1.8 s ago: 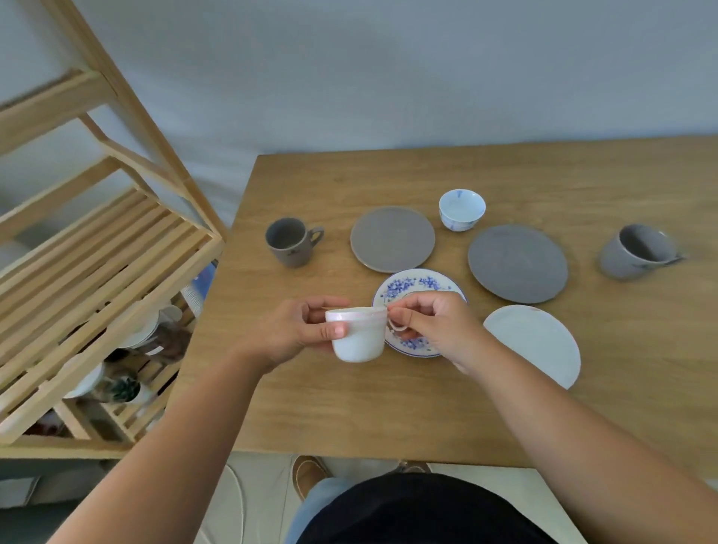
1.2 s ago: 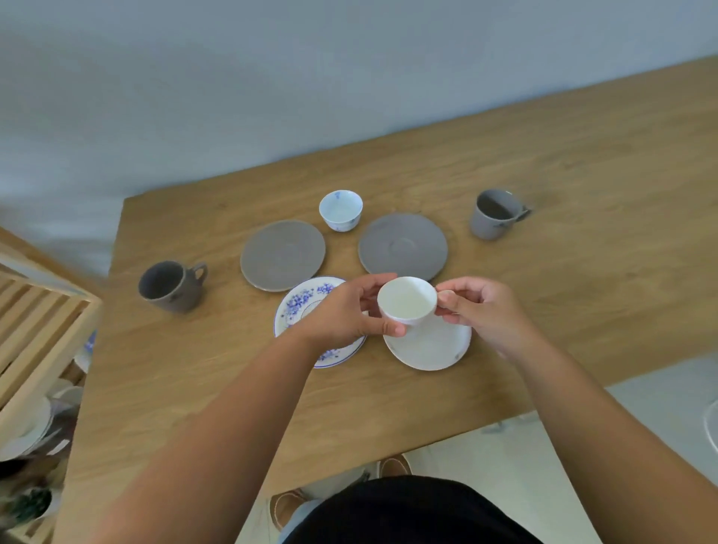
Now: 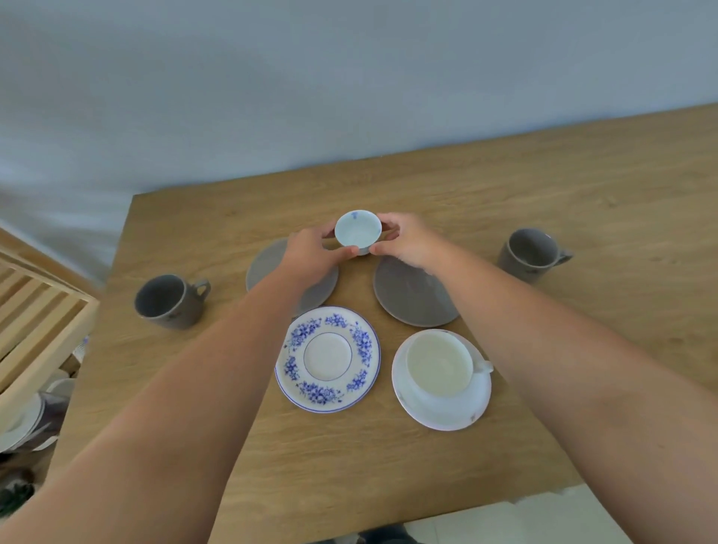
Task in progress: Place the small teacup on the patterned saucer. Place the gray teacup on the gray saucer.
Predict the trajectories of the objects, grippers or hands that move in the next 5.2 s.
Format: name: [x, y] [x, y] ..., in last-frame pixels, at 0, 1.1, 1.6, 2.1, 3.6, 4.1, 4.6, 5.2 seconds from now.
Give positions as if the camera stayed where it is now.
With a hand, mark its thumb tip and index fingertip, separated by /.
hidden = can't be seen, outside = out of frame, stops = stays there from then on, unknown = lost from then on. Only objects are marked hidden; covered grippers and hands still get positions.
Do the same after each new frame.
small pale blue teacup: [358, 231] [327, 338] [335, 346] stops
gray teacup: [530, 255] [530, 255] [530, 255] [528, 254] [419, 268] stops
gray teacup: [168, 302] [168, 302] [168, 302] [168, 302] [168, 302] [166, 299] [231, 272] [283, 259]
left hand: [360, 251]/[353, 225] [326, 381]/[304, 331] [441, 295]/[430, 258] [522, 273]/[508, 243] [312, 273]/[312, 244] [187, 326]/[158, 270] [231, 281]/[227, 259] [285, 290]/[276, 238]
right hand: [370, 253]/[364, 224] [342, 375]/[328, 326] [553, 251]/[541, 237] [563, 254]/[554, 245] [378, 237]/[359, 207] [205, 292]/[204, 274] [257, 249]/[249, 249] [318, 263]/[306, 246]

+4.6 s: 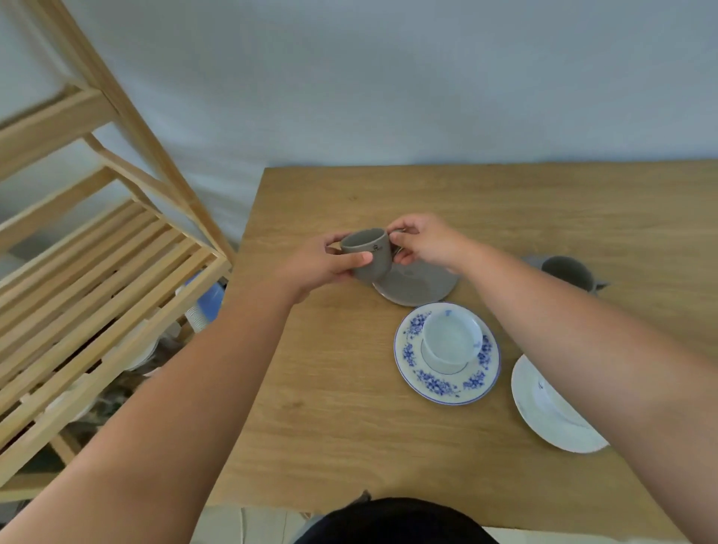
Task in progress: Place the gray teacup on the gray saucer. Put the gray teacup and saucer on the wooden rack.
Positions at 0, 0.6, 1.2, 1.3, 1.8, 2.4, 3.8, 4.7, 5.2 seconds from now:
gray teacup: [367, 254] [416, 250] [406, 250] [395, 248] [249, 269] [74, 329] outside outside outside
gray saucer: [415, 280] [415, 280] [406, 272] [395, 270] [260, 289] [94, 343] [23, 351] outside outside
left hand: [369, 262]/[359, 241] [414, 280]/[409, 229] [367, 280]/[368, 260] [356, 279]/[357, 258] [217, 311]/[220, 287] [46, 386]/[45, 357] [30, 382]/outside [0, 360]/outside [17, 361]/outside
right hand: [393, 237]/[384, 236] [446, 260]/[435, 241] [443, 264]/[437, 250] [433, 261]/[426, 248] [299, 272]/[286, 260] [136, 316]/[130, 305] [56, 357]/[61, 307] [30, 327]/[36, 293] [39, 328]/[47, 299]

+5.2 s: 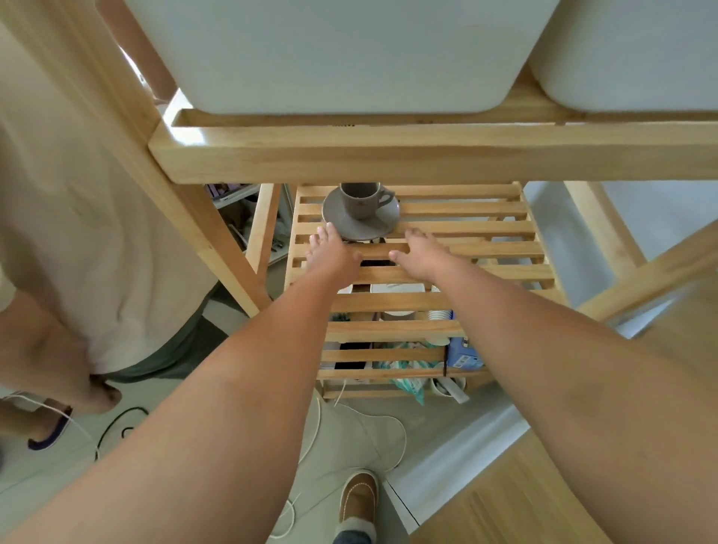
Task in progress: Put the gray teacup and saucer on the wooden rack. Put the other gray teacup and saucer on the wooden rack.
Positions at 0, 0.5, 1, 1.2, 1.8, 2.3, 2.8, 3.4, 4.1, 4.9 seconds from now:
gray teacup: outside outside outside outside outside outside outside [499, 279] [469, 259] [471, 218]
gray saucer: outside outside outside outside outside outside outside [487, 301] [460, 279] [461, 236]
left hand: [355, 255]/[326, 223] [518, 317]/[512, 269] outside outside outside outside [699, 460]/outside [445, 300]/[453, 273] [428, 270]/[426, 254] [442, 248]/[421, 217]
right hand: [394, 249]/[410, 225] [591, 353]/[566, 336] outside unknown

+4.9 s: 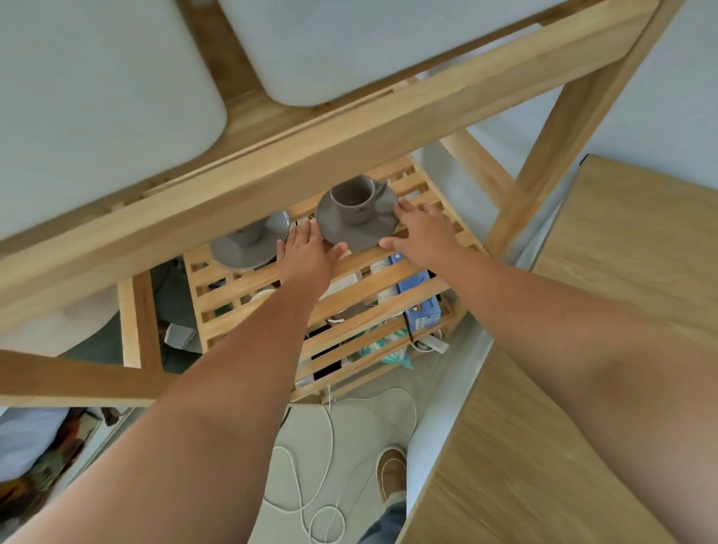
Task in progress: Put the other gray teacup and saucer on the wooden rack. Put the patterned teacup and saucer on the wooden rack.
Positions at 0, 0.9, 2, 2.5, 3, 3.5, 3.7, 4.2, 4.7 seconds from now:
small pale blue teacup: outside outside outside outside outside [421, 328] [347, 314] [277, 310] [262, 304]
blue floral patterned saucer: hidden hidden outside outside [691, 486] [420, 345] [351, 329] [286, 324] [271, 317]
gray teacup: [355, 199] [346, 179] stops
gray saucer: [357, 218] [350, 192] stops
left hand: [342, 239]/[311, 216] [333, 245]/[322, 214] outside outside [657, 539]/[644, 468] [381, 390]/[370, 346] [317, 373]/[305, 339] [256, 360]/[242, 334] [238, 352]/[225, 328]
right hand: [381, 237]/[397, 201] [380, 231]/[394, 194] outside outside outside [490, 343]/[469, 322] [408, 318]/[395, 297] [326, 309]/[315, 300] [309, 303]/[301, 296]

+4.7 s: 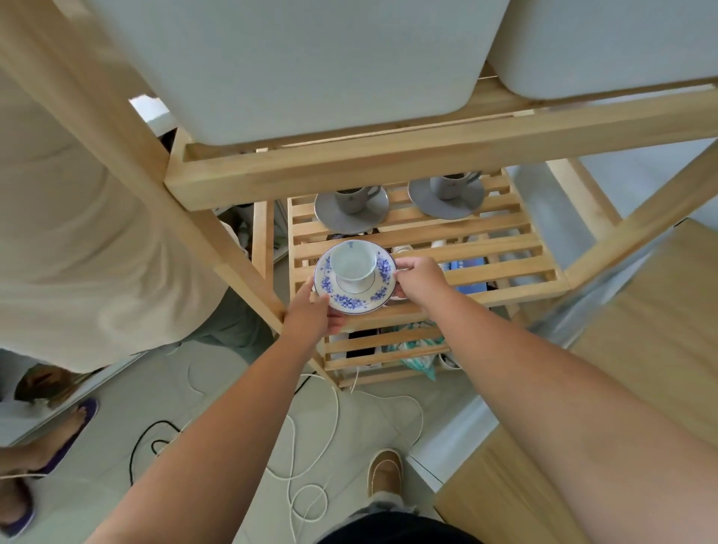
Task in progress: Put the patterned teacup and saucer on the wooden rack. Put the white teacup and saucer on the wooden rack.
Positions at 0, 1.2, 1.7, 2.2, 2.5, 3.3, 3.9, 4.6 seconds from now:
white teacup: outside outside outside outside outside [590, 351] [475, 272] [471, 251]
white saucer: hidden hidden hidden hidden hidden [689, 447] [491, 290] [481, 258]
left hand: [325, 298]/[315, 275] outside outside outside outside [529, 362]/[529, 329] [439, 286]/[430, 265] [433, 270]/[426, 249]
right hand: [396, 275]/[388, 268] outside outside outside outside [645, 374]/[621, 360] [513, 281]/[500, 270] [522, 231]/[494, 253]

